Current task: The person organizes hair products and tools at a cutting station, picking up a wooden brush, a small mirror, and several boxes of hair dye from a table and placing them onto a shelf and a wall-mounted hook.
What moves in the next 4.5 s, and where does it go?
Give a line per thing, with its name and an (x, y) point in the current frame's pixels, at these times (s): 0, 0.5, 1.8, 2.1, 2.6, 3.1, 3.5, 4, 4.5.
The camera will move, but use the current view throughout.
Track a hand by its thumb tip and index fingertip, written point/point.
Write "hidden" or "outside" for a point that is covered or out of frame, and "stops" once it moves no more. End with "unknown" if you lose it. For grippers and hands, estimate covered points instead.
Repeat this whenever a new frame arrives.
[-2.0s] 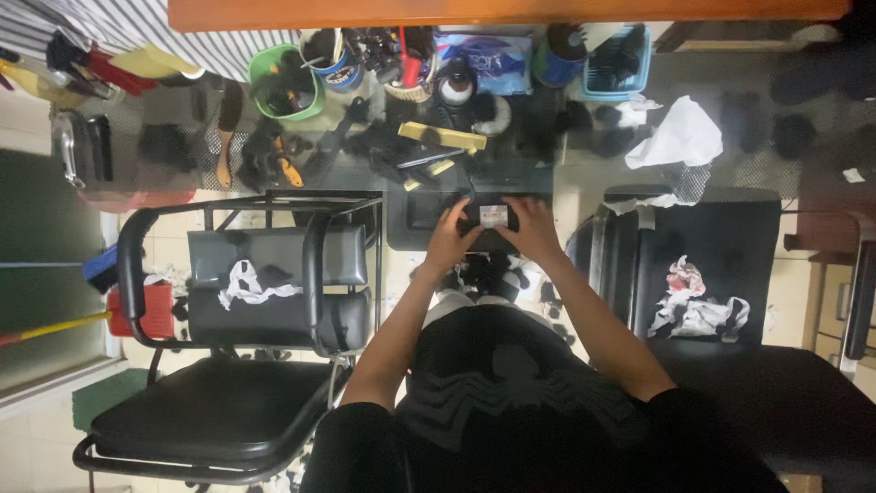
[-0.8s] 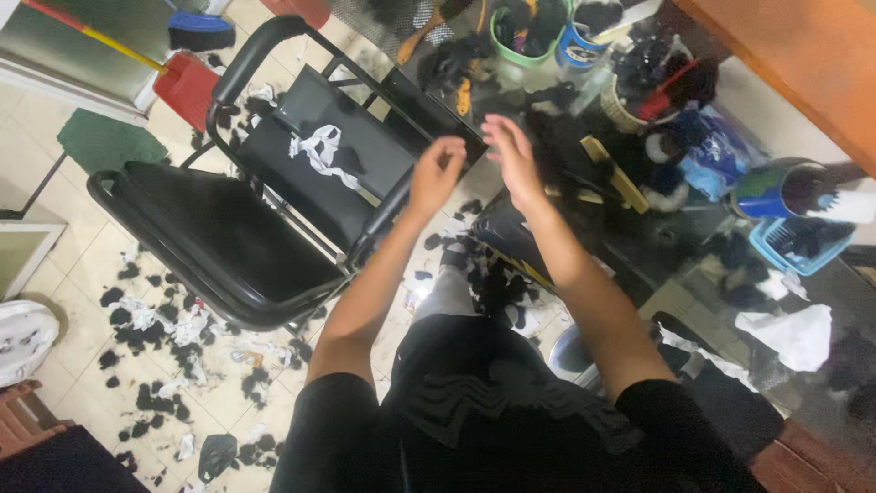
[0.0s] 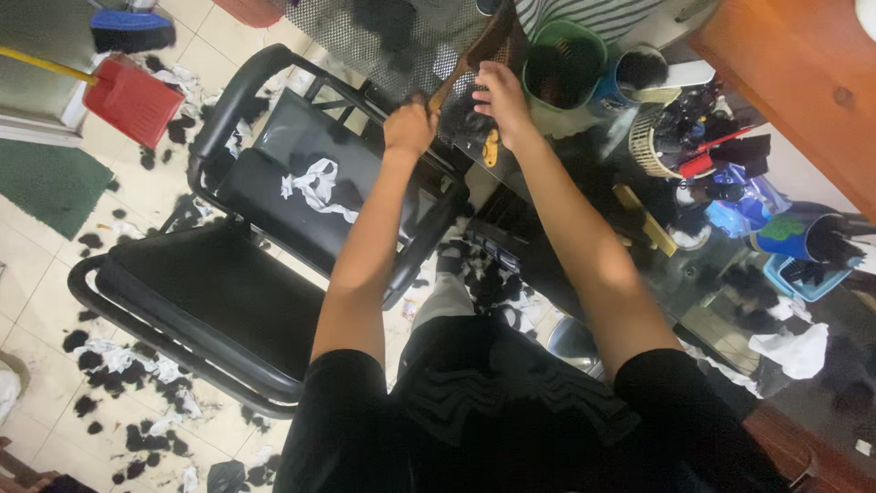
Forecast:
wooden brush: (472, 58) (485, 79) (605, 384) (588, 344) (609, 339) outside outside outside outside
left hand: (437, 112)/(419, 107) (455, 137)/(464, 140) (598, 338)/(617, 348) (567, 299)/(589, 299) (583, 325)/(599, 304) (613, 335)/(626, 327) (707, 356)/(721, 340) (782, 366)/(800, 347) (790, 347)/(806, 327)
right hand: (486, 72)/(482, 65) (495, 78)/(485, 80) (600, 422)/(615, 387) (540, 415)/(551, 385) (589, 380)/(627, 346) outside outside outside outside

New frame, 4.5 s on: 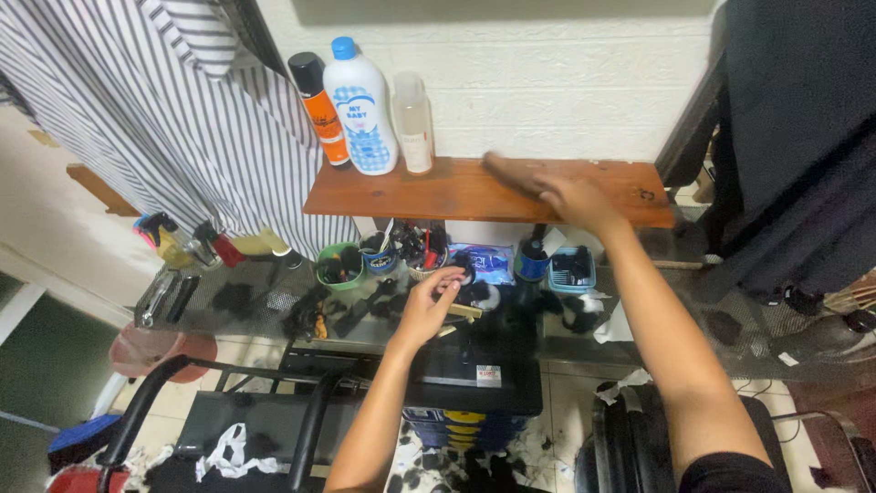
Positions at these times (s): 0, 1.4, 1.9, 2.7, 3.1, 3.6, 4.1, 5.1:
wooden brush: (523, 179) (368, 181) (375, 231) (558, 200) (545, 180) (513, 187) (473, 202) (509, 195)
left hand: (458, 285)/(461, 272) (334, 296)/(327, 278) (371, 289)/(367, 271) (490, 262)/(494, 248) (473, 264)/(476, 252) (448, 268)/(450, 255) (434, 268)/(436, 254) (443, 263)/(445, 250)
right hand: (546, 193)/(539, 171) (392, 199)/(399, 185) (414, 233)/(406, 218) (591, 222)/(591, 205) (573, 199)/(571, 180) (538, 209)/(543, 203) (513, 214)/(512, 198) (539, 218)/(540, 201)

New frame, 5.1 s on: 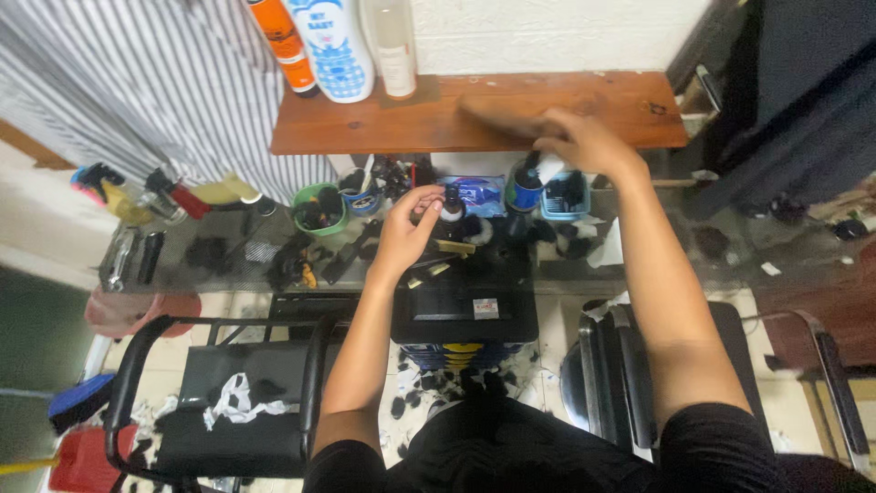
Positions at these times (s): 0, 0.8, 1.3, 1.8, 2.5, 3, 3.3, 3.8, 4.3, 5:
wooden brush: (506, 120) (530, 142) (535, 95) (391, 144) (343, 175) (586, 99) (586, 122) (614, 112) (495, 212) (378, 262)
left hand: (441, 204)/(442, 189) (478, 204)/(481, 192) (454, 209)/(456, 197) (394, 218)/(395, 205) (328, 241)/(328, 228) (451, 200)/(455, 189) (469, 199)/(474, 186) (484, 206)/(488, 194) (468, 215)/(471, 204) (365, 316)/(365, 308)
right hand: (541, 145)/(541, 125) (575, 159)/(570, 137) (554, 120)/(565, 105) (428, 159)/(432, 135) (392, 175)/(383, 156) (598, 132)/(616, 115) (613, 155)/(623, 139) (620, 157)/(627, 133) (536, 224)/(526, 209) (408, 274)/(399, 260)

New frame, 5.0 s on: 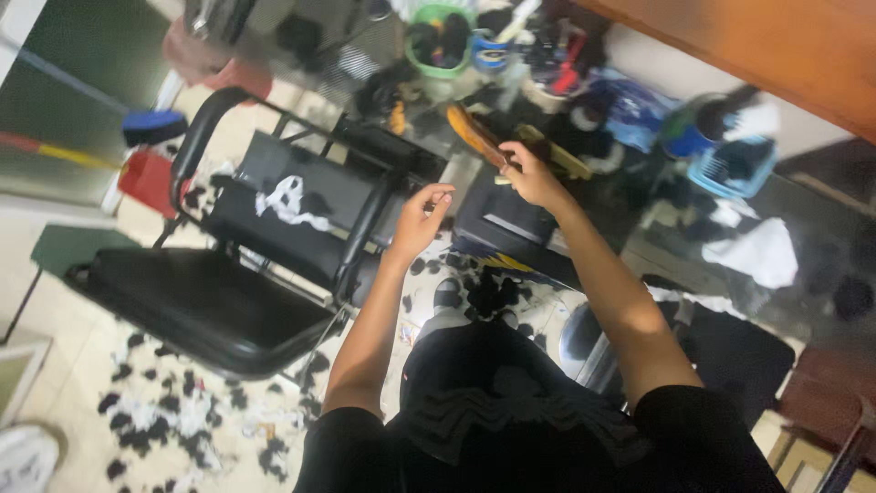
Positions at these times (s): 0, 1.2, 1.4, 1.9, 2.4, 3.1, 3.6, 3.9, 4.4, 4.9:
wooden brush: (480, 141) (458, 123) stops
small white and red box: (564, 244) (564, 244) (564, 244) (576, 243) (750, 157) (854, 74) (873, 77) outside outside outside
left hand: (448, 199)/(450, 190) (497, 235)/(502, 225) (532, 250)/(537, 236) (560, 259)/(562, 232) (698, 184)/(723, 139) (798, 118)/(822, 52) (798, 133)/(834, 81) (811, 139)/(846, 79) outside (747, 181)/(767, 135)
right hand: (505, 169)/(502, 149) (515, 202)/(522, 183) (564, 241)/(579, 223) (567, 257)/(590, 238) (725, 176)/(784, 144) (813, 95)/outside (826, 107)/(852, 79) (839, 111)/(870, 82) outside (779, 154)/(808, 127)

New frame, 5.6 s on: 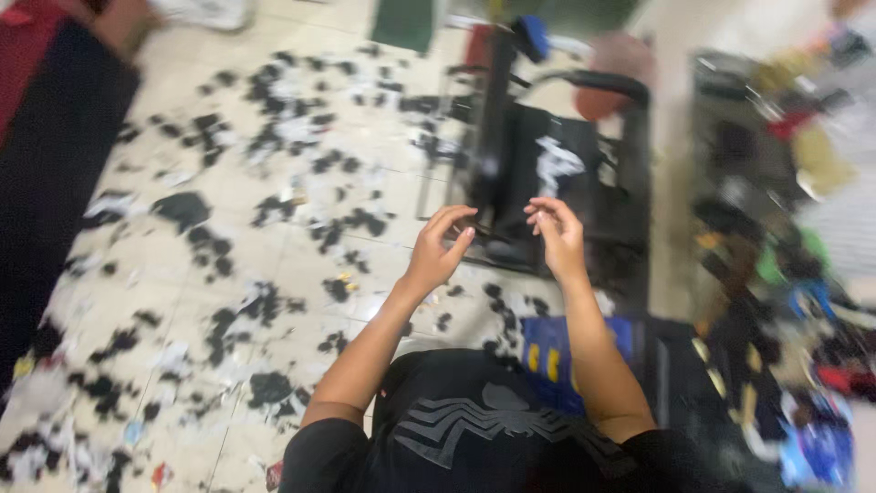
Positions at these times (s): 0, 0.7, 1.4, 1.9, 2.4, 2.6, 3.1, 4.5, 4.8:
left hand: (470, 231)/(472, 211) (147, 267)/(130, 257) outside outside outside outside outside outside outside
right hand: (540, 214)/(533, 202) (195, 198)/(190, 201) (48, 120)/(43, 127) outside outside outside outside outside (4, 12)/(14, 5)

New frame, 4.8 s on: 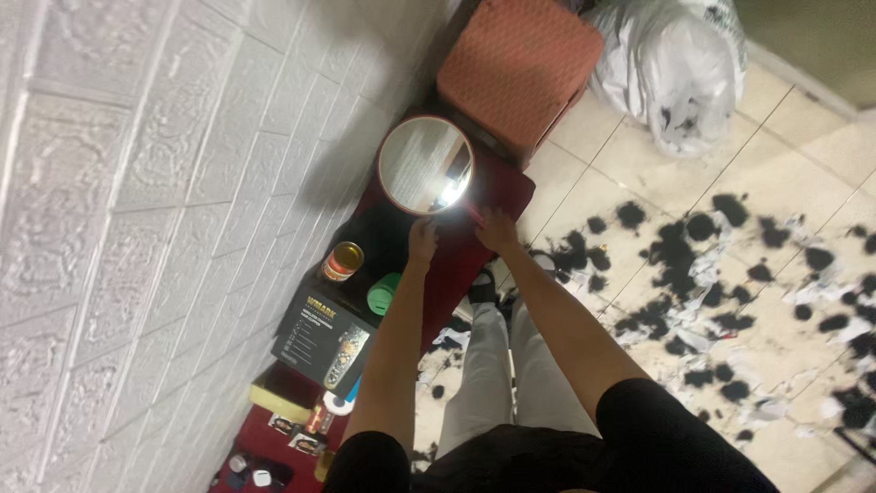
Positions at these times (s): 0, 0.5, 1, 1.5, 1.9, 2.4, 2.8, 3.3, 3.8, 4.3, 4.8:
red round hand mirror: (426, 166) (426, 163) (426, 166) (428, 191) (433, 203) (421, 218) (504, 244) (713, 374) outside outside outside
left hand: (437, 215)/(437, 213) (428, 205)/(419, 204) (418, 203)/(417, 206) (438, 195)/(414, 186) (368, 219)/(364, 211) (350, 246)/(359, 228) (441, 268)/(445, 240) (646, 327)/(662, 312) outside outside outside
right hand: (471, 226)/(481, 206) (466, 221)/(475, 203) (472, 214)/(480, 203) (471, 240)/(484, 238) (502, 261)/(517, 279) (521, 225)/(519, 242) (722, 285)/(626, 253) outside outside outside outside

